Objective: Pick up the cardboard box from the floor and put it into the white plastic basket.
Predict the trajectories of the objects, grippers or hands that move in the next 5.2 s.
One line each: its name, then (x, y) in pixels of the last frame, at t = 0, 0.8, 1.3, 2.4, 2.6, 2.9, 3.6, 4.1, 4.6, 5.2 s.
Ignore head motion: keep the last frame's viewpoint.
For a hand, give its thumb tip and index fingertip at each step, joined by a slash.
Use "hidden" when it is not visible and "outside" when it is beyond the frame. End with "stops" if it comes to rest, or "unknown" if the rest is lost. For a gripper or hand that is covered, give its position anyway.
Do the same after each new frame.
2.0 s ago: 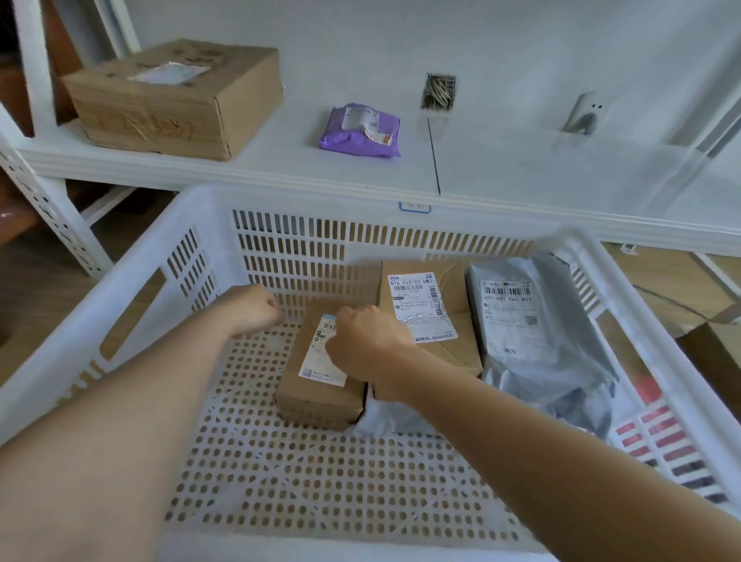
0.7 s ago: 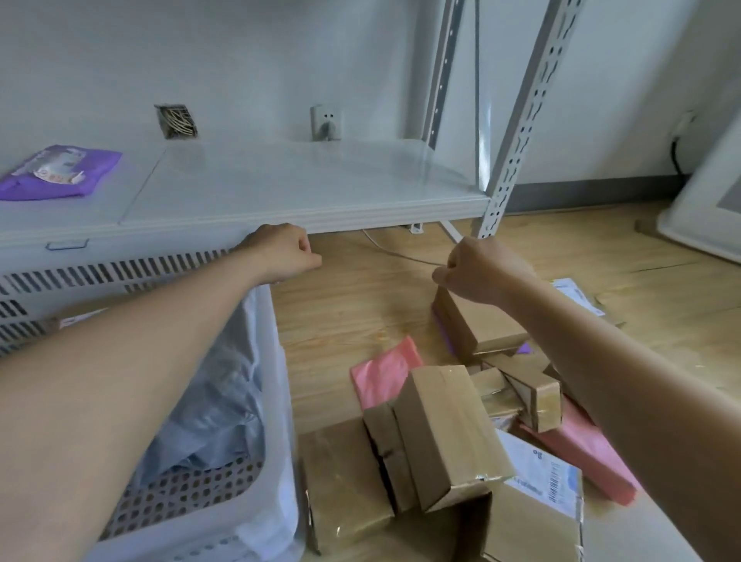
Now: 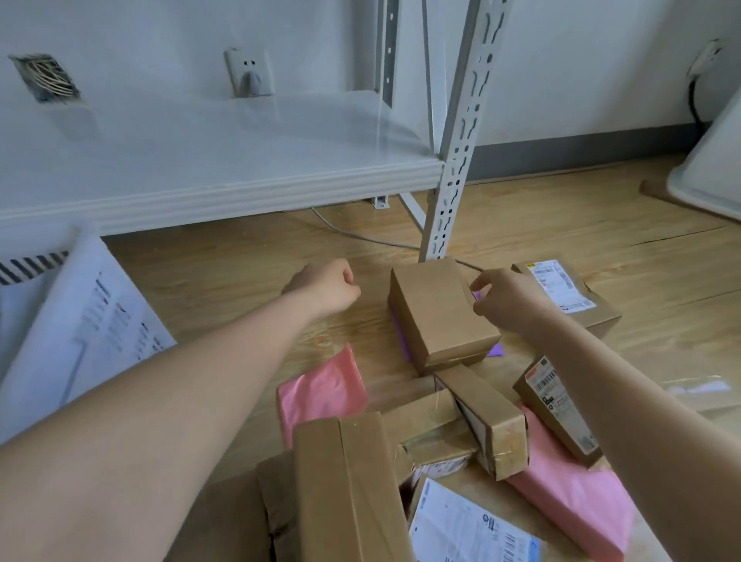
large cardboard box with yellow-marked label: (440, 313) (436, 312) (432, 286) (162, 216) (57, 200) outside outside outside outside outside
left hand: (352, 287)/(354, 283) (422, 319)/(411, 294) (412, 310)/(408, 257) outside/(20, 96) outside outside outside outside outside outside
right hand: (479, 302)/(467, 284) (466, 320)/(477, 296) (460, 291)/(486, 262) (214, 229)/(195, 179) (144, 236)/(111, 159) outside/(14, 119) outside outside outside outside

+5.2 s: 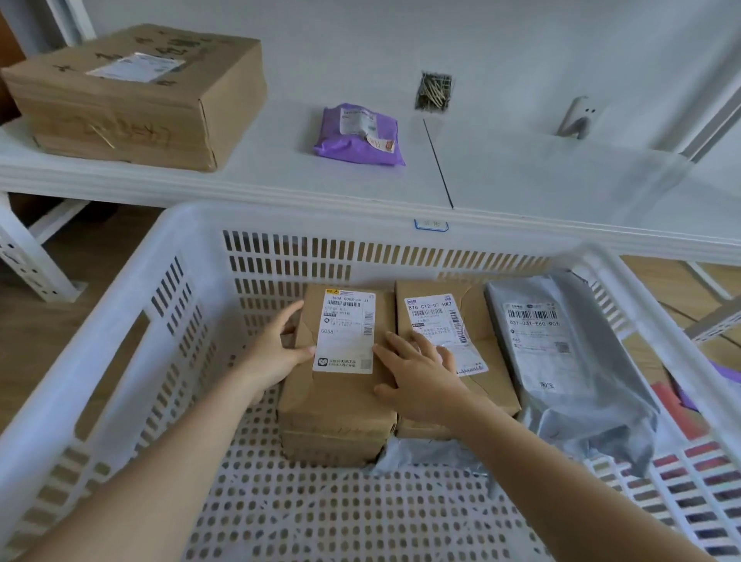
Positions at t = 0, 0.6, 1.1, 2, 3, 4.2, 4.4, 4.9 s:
small cardboard box with blue-marked label: outside outside outside outside outside outside outside (676, 412)
left hand: (317, 346)/(304, 295) (341, 318)/(337, 289) (479, 294)/(469, 301) outside outside outside outside outside/(632, 290)
right hand: (375, 380)/(371, 338) (425, 353)/(415, 331) (619, 323)/(672, 351) outside outside outside outside (729, 371)/(708, 318)

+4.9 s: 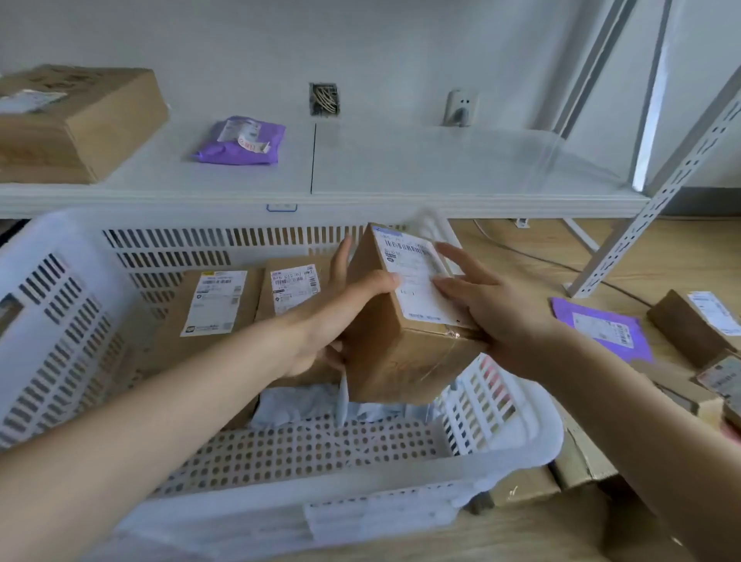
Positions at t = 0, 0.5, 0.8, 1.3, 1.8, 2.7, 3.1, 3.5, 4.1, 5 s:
small cardboard box with blue-marked label: (411, 315) (445, 372) (438, 388) (421, 430) (434, 427) stops
small taped cardboard box with red-marked label: (581, 454) (581, 454) (581, 454) (581, 454) (581, 454) (581, 454) (581, 454) (594, 434) (655, 374) (611, 240)
left hand: (405, 272)/(360, 226) (414, 359)/(421, 306) (416, 378)/(428, 341) (395, 443)/(408, 396) (380, 436)/(402, 426) (557, 286)/(545, 277) (557, 374)/(530, 356) (567, 422)/(534, 378) (622, 370)/(564, 320) (587, 196)/(506, 173)
right hand: (430, 276)/(426, 241) (461, 345)/(438, 301) (452, 364)/(426, 320) (456, 411)/(425, 371) (451, 408)/(438, 409) (682, 326)/(639, 315) (631, 391)/(593, 378) (580, 429)/(565, 385) (626, 393)/(666, 327) (630, 257)/(669, 197)

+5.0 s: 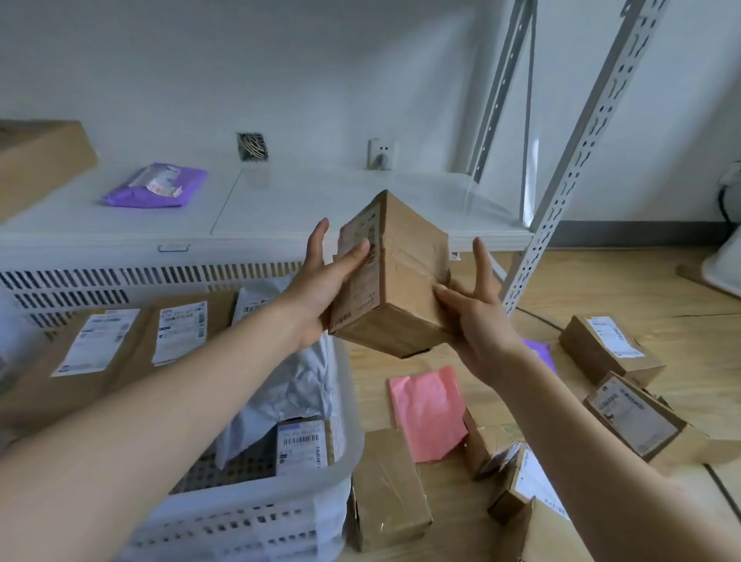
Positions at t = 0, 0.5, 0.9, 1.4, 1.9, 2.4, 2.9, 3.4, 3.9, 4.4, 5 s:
small taped cardboard box with red-marked label: (391, 275) (255, 304) (210, 383) (209, 436) (220, 484) (243, 464) stops
small cardboard box with yellowish taped label: (388, 487) (388, 487) (388, 487) (388, 487) (388, 487) (388, 487) (388, 487) (388, 487) (388, 487) (389, 475) (454, 418)
left hand: (371, 238)/(332, 217) (249, 266)/(249, 232) (220, 330)/(234, 309) (199, 411)/(227, 372) (199, 481)/(221, 437) (191, 457)/(211, 454) (251, 319)/(237, 324) (400, 322)/(401, 324) (387, 435)/(362, 414) (423, 485)/(375, 426) (443, 386)/(384, 357)
right hand: (435, 288)/(467, 236) (263, 283)/(331, 243) (235, 346)/(215, 323) (232, 413)/(219, 376) (240, 469)/(224, 436) (263, 432)/(262, 435) (344, 316)/(365, 322) (532, 355)/(512, 354) (495, 432)/(473, 425) (472, 465)/(447, 440) (482, 386)/(488, 366)

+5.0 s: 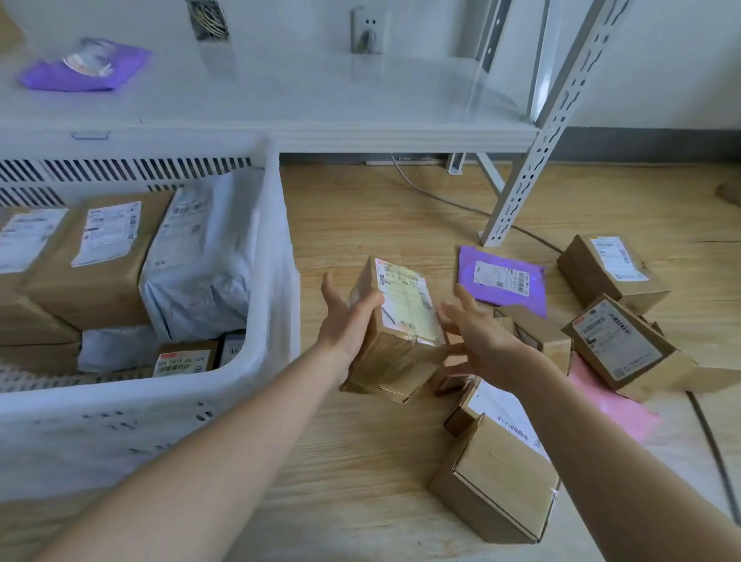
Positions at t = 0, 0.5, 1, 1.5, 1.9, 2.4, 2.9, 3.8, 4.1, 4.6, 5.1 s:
small cardboard box with yellowish taped label: (394, 329) (361, 208) (46, 198) outside (39, 355) (87, 394) (88, 387) stops
dented cardboard box with white label: (471, 353) (471, 353) (471, 353) (471, 353) (471, 353) (471, 353) (471, 353) (471, 353) (471, 353) (484, 345) (475, 313)
left hand: (384, 294)/(329, 264) (334, 153)/(300, 137) (7, 145)/(63, 175) outside/(9, 262) (40, 340)/(69, 318) (39, 403)/(123, 364) (56, 322)/(61, 329) (347, 237)/(341, 228) (432, 294)/(428, 261) (461, 370)/(455, 303) (463, 329)/(460, 267)
right hand: (438, 299)/(452, 279) (409, 169)/(430, 152) (130, 138)/(152, 108) (54, 276)/(72, 261) (81, 341)/(95, 307) (128, 384)/(136, 360) (128, 313)/(125, 322) (466, 288)/(479, 300) (530, 319)/(513, 304) (519, 355)/(492, 313) (501, 336)/(516, 281)

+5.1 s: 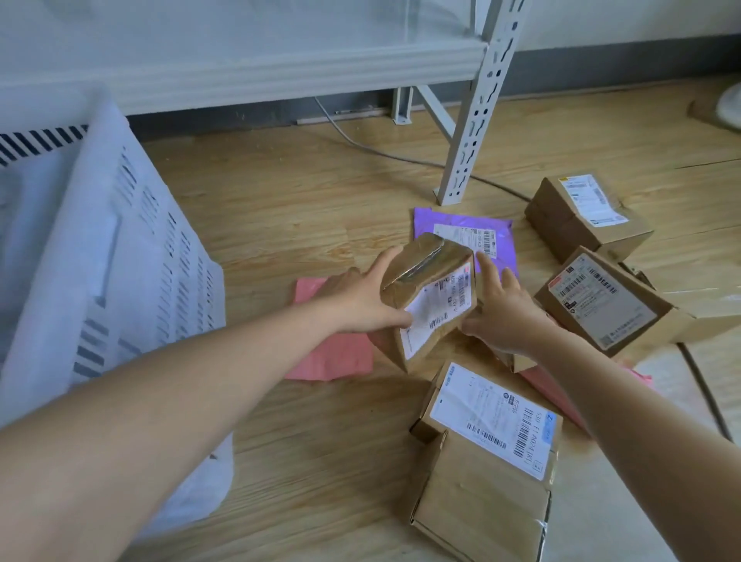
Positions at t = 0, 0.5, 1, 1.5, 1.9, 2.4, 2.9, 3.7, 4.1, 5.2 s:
dented cardboard box with white label: (426, 299) (344, 201) outside outside outside outside outside outside hidden hidden
narrow cardboard box: (509, 353) (509, 353) (509, 353) (509, 353) (509, 353) (509, 353) (509, 353) (509, 353) (509, 353) (453, 324)
left hand: (413, 322)/(403, 241) (308, 220)/(293, 102) outside outside outside outside outside outside (166, 179)/(178, 155) (428, 336)/(421, 298)
right hand: (463, 322)/(475, 248) (379, 208)/(438, 136) outside outside outside outside outside outside (378, 223)/(410, 232) (470, 341)/(468, 299)

